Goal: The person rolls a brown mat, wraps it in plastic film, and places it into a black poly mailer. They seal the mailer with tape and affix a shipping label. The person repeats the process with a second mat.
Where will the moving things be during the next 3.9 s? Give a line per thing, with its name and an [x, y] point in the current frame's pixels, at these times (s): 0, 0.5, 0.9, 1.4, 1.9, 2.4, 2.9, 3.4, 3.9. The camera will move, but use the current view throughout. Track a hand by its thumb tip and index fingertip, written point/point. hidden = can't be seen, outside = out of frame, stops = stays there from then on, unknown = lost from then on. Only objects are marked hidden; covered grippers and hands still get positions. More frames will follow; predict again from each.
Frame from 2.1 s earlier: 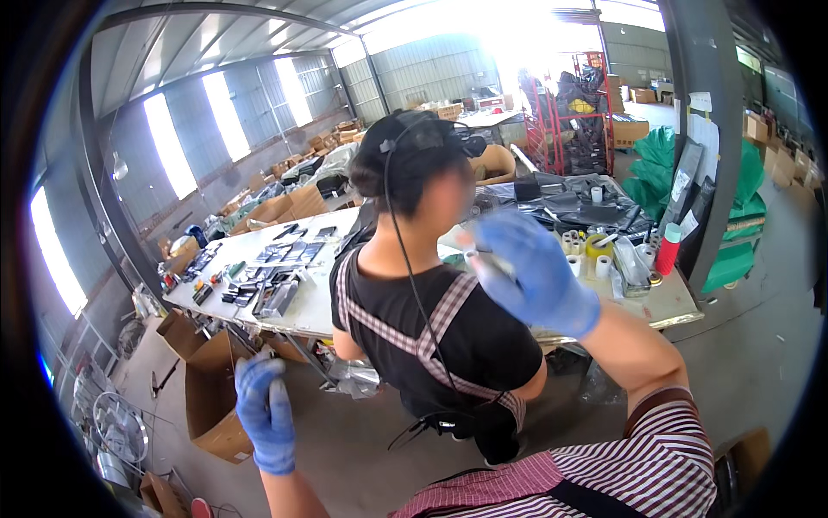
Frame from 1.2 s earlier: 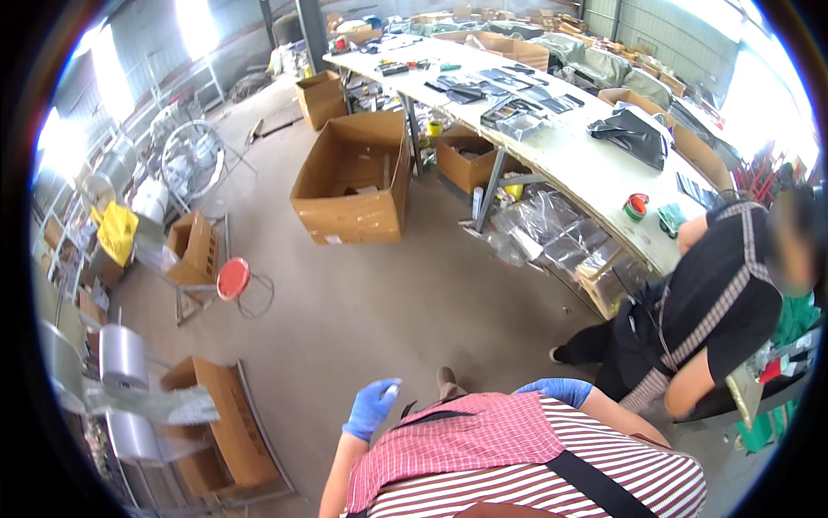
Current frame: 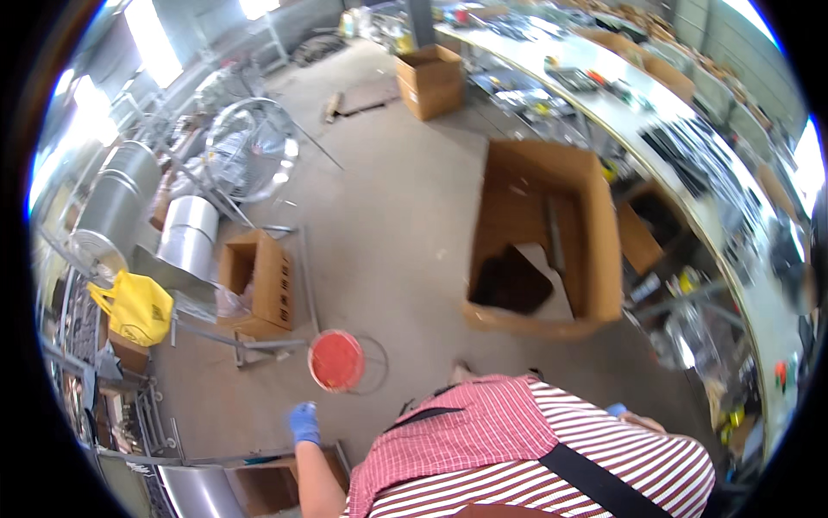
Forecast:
green tape roll in orange dispenser: hidden [548, 60] [548, 60] [548, 60] [548, 60] [548, 60] [555, 70] [572, 71] [571, 64]
left hand: [315, 410]/[318, 415] [348, 362]/[350, 365] [299, 225]/[298, 226] [379, 167]/[378, 168] [452, 60]/[455, 54] [518, 19]/[524, 16] [548, 76]/[549, 78] [569, 82]/[570, 84] [551, 83]/[554, 85]
right hand: [600, 412]/[600, 410] [418, 206]/[419, 208] [422, 188]/[418, 196] [462, 121]/[462, 128] [484, 111]/[482, 116] [508, 109]/[507, 114] [519, 124]/[516, 129] [518, 150]/[520, 158] [531, 163]/[534, 171]

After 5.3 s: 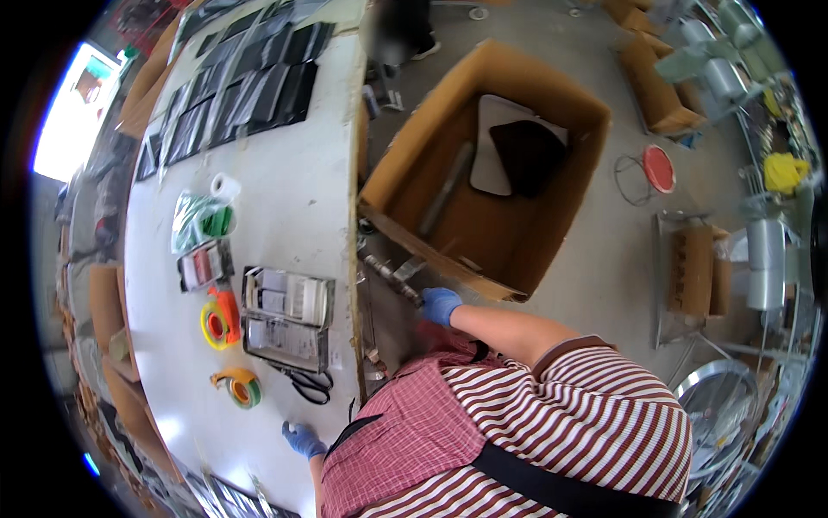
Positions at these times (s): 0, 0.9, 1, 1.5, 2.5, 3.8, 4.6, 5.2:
brown mat with white backing: [517, 149] [517, 149] [517, 149] [517, 149] [522, 150] [452, 73] outside [241, 503]
left hand: [297, 419]/[285, 413] [306, 398]/[284, 393] [310, 395]/[287, 391] [274, 374]/[252, 366] [349, 154]/[311, 141] [287, 453]/[257, 431] outside [305, 511]/[313, 491]
right hand: [425, 305]/[428, 299] [438, 280]/[440, 269] [429, 281]/[430, 270] [470, 308]/[472, 298] [519, 197]/[518, 198] unknown

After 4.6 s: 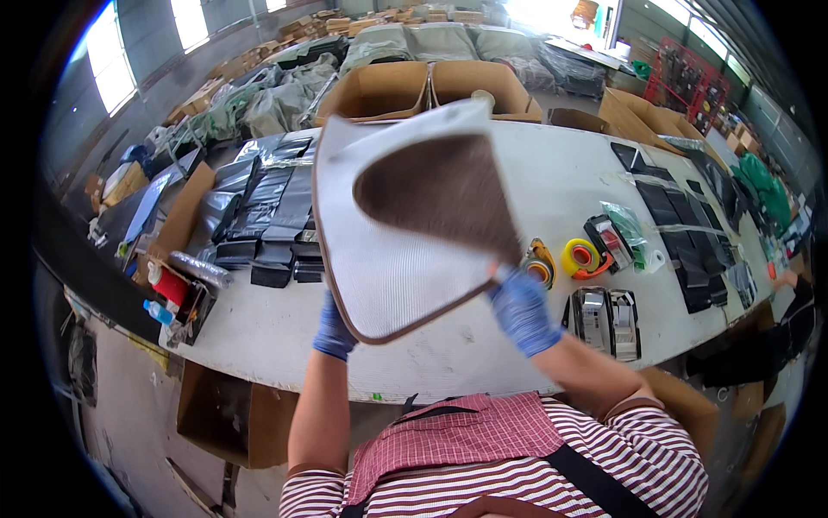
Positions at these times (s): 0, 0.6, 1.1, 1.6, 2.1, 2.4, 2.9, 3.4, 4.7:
brown mat with white backing: [411, 218] [382, 233] [393, 232] [361, 250] [399, 271] [409, 268] [419, 265] [425, 259] [428, 266]
left hand: [327, 281]/[352, 270] [342, 303]/[363, 316] [369, 314]/[374, 300] [317, 333]/[326, 314] [290, 344]/[295, 332] [300, 327]/[305, 313] [380, 379]/[385, 365] [357, 343]/[358, 334] [371, 373]/[373, 362]
right hand: [492, 264]/[489, 254] [446, 307]/[452, 300] [419, 228]/[419, 231] [415, 262]/[409, 281] [492, 277]/[490, 277] [505, 297]/[509, 294] [462, 380]/[455, 363] [446, 350]/[455, 343] [450, 376]/[443, 368]

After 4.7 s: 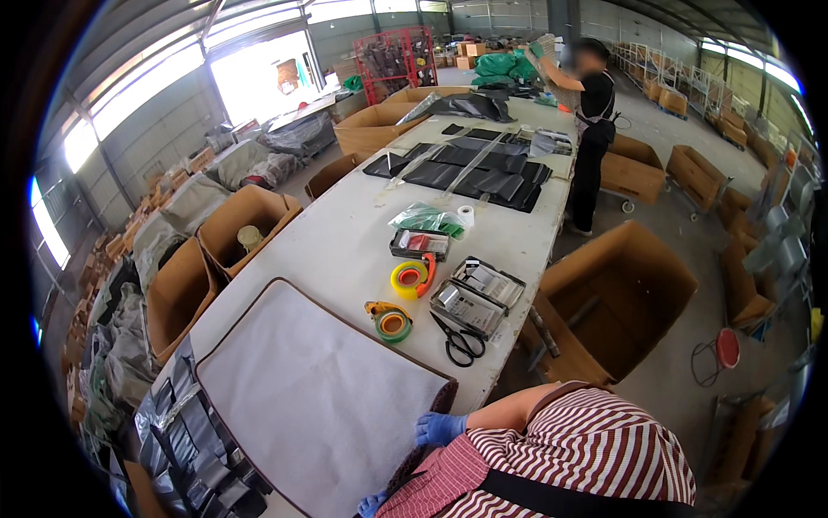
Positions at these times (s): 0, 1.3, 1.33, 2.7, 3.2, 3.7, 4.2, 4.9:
brown mat with white backing: [323, 395] [329, 403] [327, 408] [311, 407] [307, 401] [300, 399] [298, 387] [318, 417]
left hand: [384, 494]/[375, 486] outside outside [350, 509]/[343, 507] [347, 502]/[332, 497] [333, 479]/[322, 475] [328, 462]/[317, 456] [377, 481]/[362, 474]
right hand: [428, 441]/[418, 441] [454, 402]/[452, 399] [453, 402]/[451, 399] [432, 390]/[425, 384] [426, 395]/[412, 384] [401, 378]/[402, 367] [375, 389]/[371, 382] [416, 422]/[407, 414]

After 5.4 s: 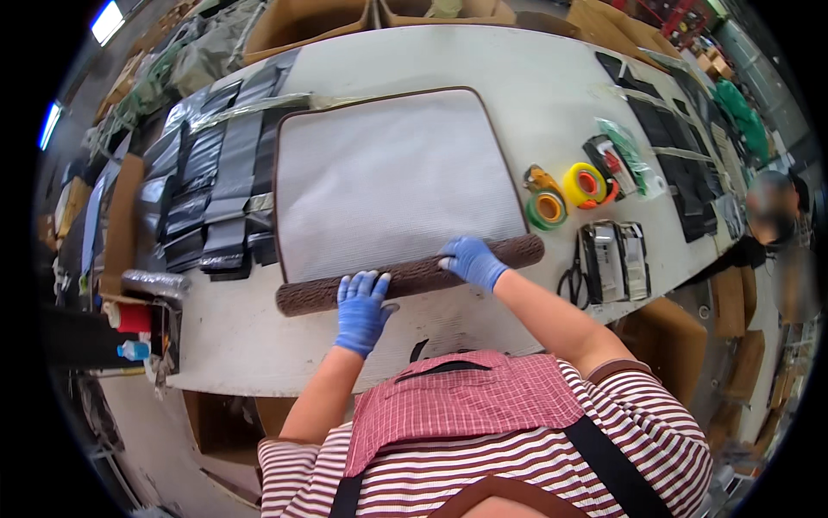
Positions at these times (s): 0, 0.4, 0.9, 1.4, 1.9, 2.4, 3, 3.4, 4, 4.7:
brown mat with white backing: [395, 201] [390, 202] [410, 229] [398, 223] [404, 274] [418, 268] [432, 289] [437, 310] stops
left hand: [394, 294]/[386, 276] [394, 272]/[385, 270] [395, 287]/[391, 279] [398, 281]/[398, 269] [424, 317]/[411, 288] [411, 313]/[400, 284] [406, 324]/[400, 290] [409, 339]/[403, 310] [417, 340]/[409, 307] [419, 338]/[411, 307]
right hand: [447, 264]/[445, 251] [448, 284]/[439, 261] [442, 292]/[444, 273] [435, 246]/[445, 249] [450, 269]/[458, 267] [444, 294]/[444, 269] [461, 314]/[452, 283] [598, 230]/[604, 229] [623, 246]/[620, 239] [597, 257]/[610, 251]

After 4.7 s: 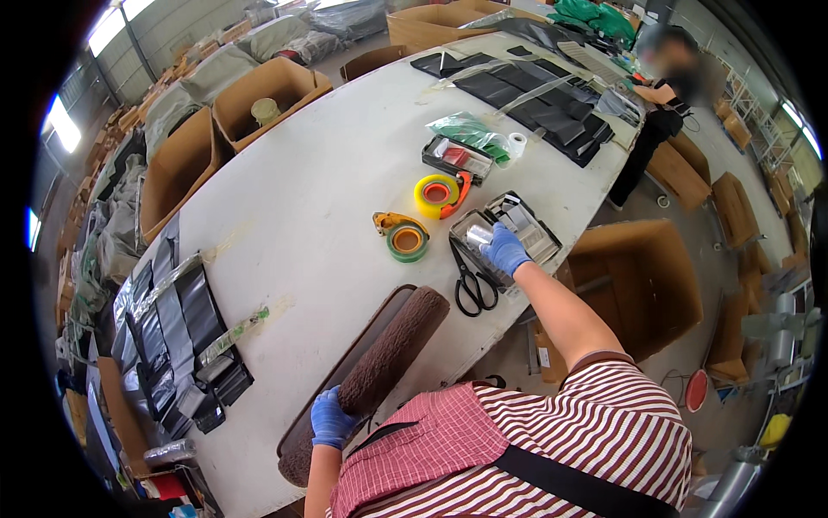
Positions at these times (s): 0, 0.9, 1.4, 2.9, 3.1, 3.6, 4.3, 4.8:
brown mat with white backing: [366, 379] [354, 394] [353, 395] [370, 393] [362, 393] [325, 368] [354, 389] [346, 373]
small roll of clear plastic film: [480, 237] [335, 365] [341, 367] [386, 407] [352, 383] [334, 389] [382, 402] [383, 408]
left hand: [364, 409]/[344, 387] [325, 376]/[323, 373] [315, 378]/[317, 370] [347, 388]/[347, 384] [339, 388]/[342, 384] [322, 389]/[302, 369] [349, 405]/[327, 386] [345, 401]/[330, 387]
right hand: [482, 247]/[493, 233] [349, 367]/[335, 354] [347, 363]/[336, 352] [364, 388]/[350, 366] [348, 376]/[333, 365] [327, 386]/[313, 378] [372, 404]/[361, 401] [371, 409]/[358, 408]

